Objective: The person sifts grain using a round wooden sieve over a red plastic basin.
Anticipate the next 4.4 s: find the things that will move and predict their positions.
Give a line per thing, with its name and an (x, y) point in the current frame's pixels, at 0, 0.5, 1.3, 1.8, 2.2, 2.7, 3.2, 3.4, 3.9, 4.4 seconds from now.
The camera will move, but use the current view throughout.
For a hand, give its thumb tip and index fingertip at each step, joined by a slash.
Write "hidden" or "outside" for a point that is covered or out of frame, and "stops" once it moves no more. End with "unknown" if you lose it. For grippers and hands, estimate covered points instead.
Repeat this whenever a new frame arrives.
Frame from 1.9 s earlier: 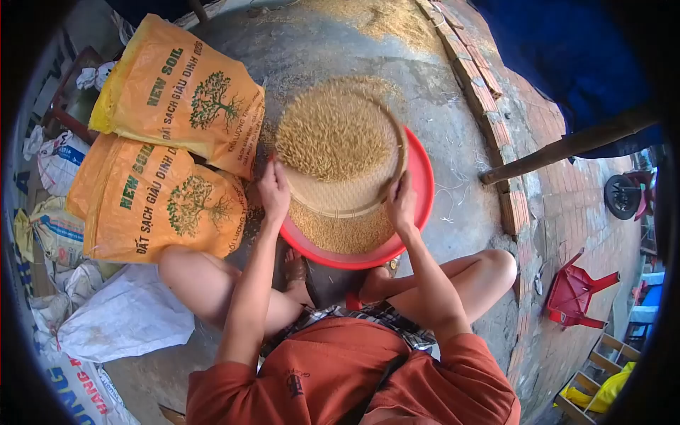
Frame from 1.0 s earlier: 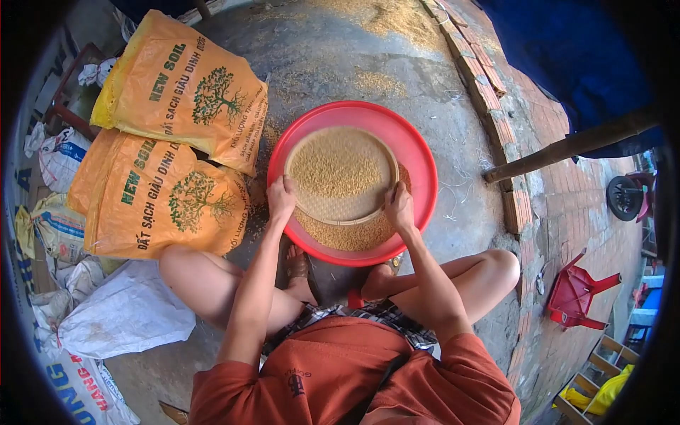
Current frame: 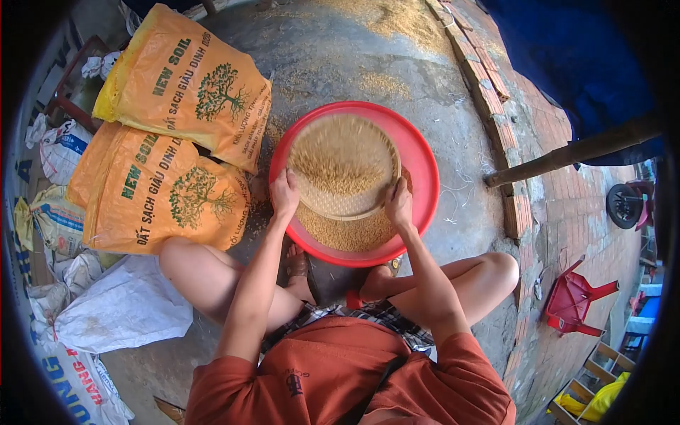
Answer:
round woven wooden sieve: (343, 167) (349, 134) (345, 178) (347, 197) (339, 176) (346, 147) (345, 168) (347, 139) (344, 146) (345, 168)
left hand: (289, 170)/(290, 171) (282, 155)/(285, 157) (293, 178)/(292, 183) (300, 191)/(297, 196) (286, 172)/(284, 178) (282, 158)/(283, 158) (288, 168)/(288, 172) (274, 156)/(279, 158) (277, 158)/(281, 158) (290, 171)/(291, 174)
right hand: (392, 185)/(398, 182) (407, 170)/(414, 161) (393, 191)/(398, 192) (392, 206)/(398, 210) (386, 191)/(388, 195) (403, 181)/(410, 170) (397, 189)/(401, 188) (408, 179)/(413, 170) (401, 180)/(408, 174) (395, 188)/(400, 186)

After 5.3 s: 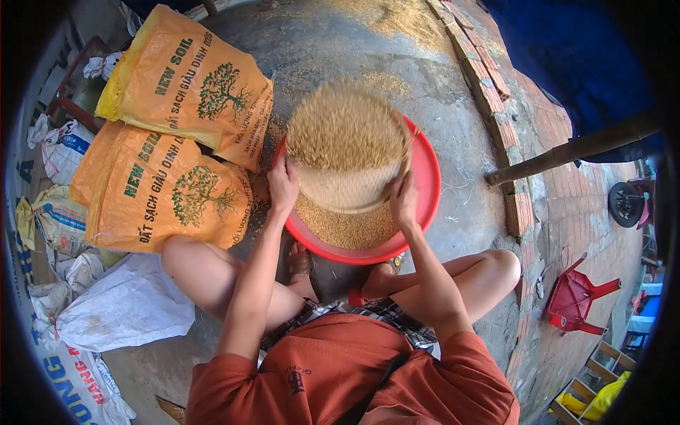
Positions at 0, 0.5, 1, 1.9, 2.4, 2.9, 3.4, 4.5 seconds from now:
round woven wooden sieve: (346, 157) (349, 138) (348, 159) (348, 145) (352, 147) (345, 182) (345, 161) (345, 163)
left hand: (291, 157)/(291, 158) (281, 154)/(283, 155) (290, 163)/(290, 168) (285, 153)/(287, 157) (292, 156)/(292, 162) (293, 177)/(290, 184) (289, 169)/(288, 173) (290, 172)/(290, 175)
right hand: (401, 178)/(404, 176) (408, 175)/(413, 170) (402, 182)/(406, 179) (406, 172)/(411, 163) (409, 180)/(412, 175) (391, 202)/(399, 204) (393, 195)/(398, 195) (394, 190)/(404, 185)

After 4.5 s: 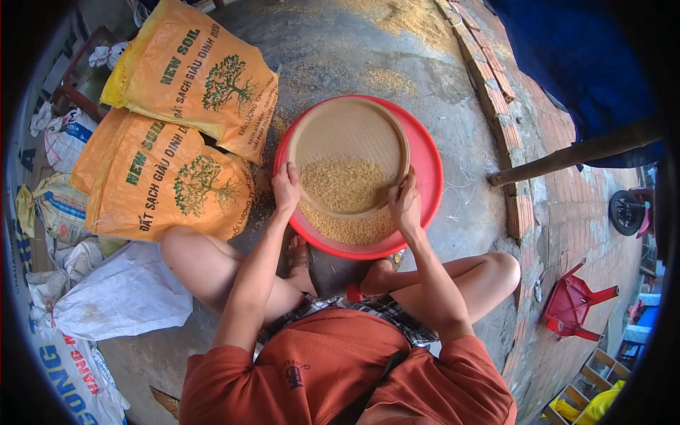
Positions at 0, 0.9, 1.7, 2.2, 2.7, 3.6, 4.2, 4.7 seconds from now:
round woven wooden sieve: (348, 157) (356, 137) (375, 83) (293, 27) (305, 49) (211, 16) (377, 10) (393, 137)
orange New Soil sack: (195, 78) (195, 78) (200, 76) (219, 105) (233, 89) (210, 90) (185, 91) (189, 94)
left hand: (293, 164)/(293, 167) (235, 77)/(229, 78) (148, 80)/(141, 79) (215, 118)/(217, 105) (220, 123)/(224, 110) (226, 103)/(224, 102) (120, 70)/(115, 69) (238, 66)/(231, 45)
right hand: (397, 186)/(406, 182) (403, 172)/(400, 175) (426, 127)/(430, 131) (398, 40)/(395, 48) (375, 33)/(376, 44) (257, 31)/(272, 22) (435, 36)/(427, 43) (419, 151)/(425, 142)

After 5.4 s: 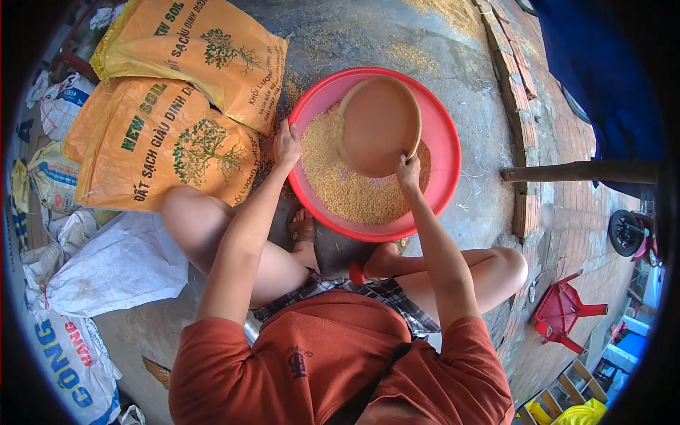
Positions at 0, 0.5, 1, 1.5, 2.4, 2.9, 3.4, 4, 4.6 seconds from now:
round woven wooden sieve: (379, 126) (357, 153) (360, 163) (377, 141) (385, 141) (387, 135) (356, 136) (363, 147) (364, 148)
left hand: (294, 123)/(287, 118) (291, 122)/(287, 118) (292, 122)/(286, 118) (232, 113)/(236, 121) (216, 144)/(222, 142) (281, 49)/(291, 51) (298, 123)/(302, 121) (305, 128)/(304, 127) (303, 136)/(305, 137)
right hand: (402, 154)/(404, 146) (383, 174)/(385, 183) (392, 183)/(395, 191) (401, 174)/(400, 181) (403, 176)/(403, 183) (411, 167)/(409, 175) (401, 159)/(400, 167) (408, 172)/(411, 176) (416, 167)/(417, 170)

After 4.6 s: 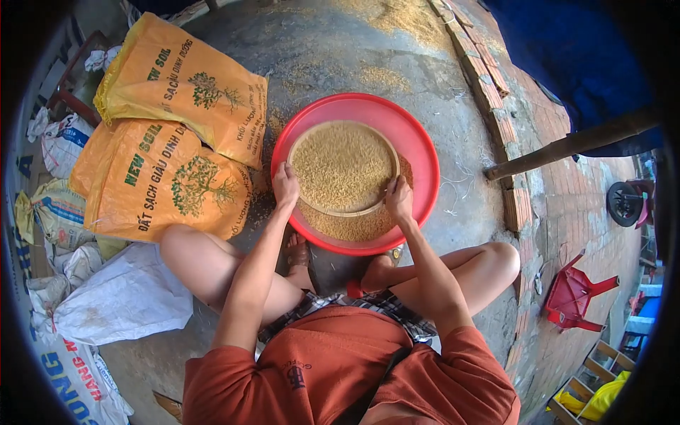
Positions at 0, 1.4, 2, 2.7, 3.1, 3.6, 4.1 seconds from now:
round woven wooden sieve: (343, 168) (351, 130) (351, 146) (353, 157) (348, 189) (345, 169) (343, 171)
left hand: (287, 164)/(289, 165) (278, 142)/(275, 129) (290, 149)/(292, 143) (296, 157)/(296, 155) (298, 176)/(299, 177) (293, 162)/(293, 162) (289, 164)/(289, 167)
right hand: (394, 179)/(395, 182) (413, 162)/(416, 155) (409, 169)/(410, 166) (403, 178)/(405, 182) (388, 207)/(392, 218) (394, 186)/(399, 191) (390, 184)/(396, 186)

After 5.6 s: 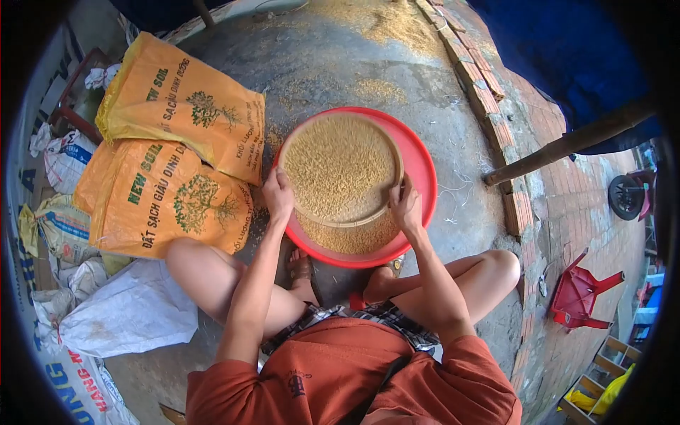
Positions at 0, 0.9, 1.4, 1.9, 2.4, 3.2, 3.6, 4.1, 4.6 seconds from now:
round woven wooden sieve: (341, 170) (341, 146) (343, 166) (335, 196) (343, 187) (341, 167) (346, 191) (343, 173) (344, 146)
left hand: (282, 172)/(284, 173) (274, 155)/(277, 149) (288, 169)/(288, 167) (285, 181)/(285, 183) (289, 178)/(290, 179) (282, 166)/(284, 167) (292, 186)/(293, 188) (287, 173)/(289, 172) (275, 154)/(280, 152)
right hand: (396, 186)/(399, 187) (399, 176)/(402, 170) (396, 185)/(399, 190) (379, 214)/(381, 226) (393, 194)/(392, 208) (397, 181)/(397, 186) (394, 197)/(398, 200) (394, 188)/(397, 187) (411, 173)/(411, 175)

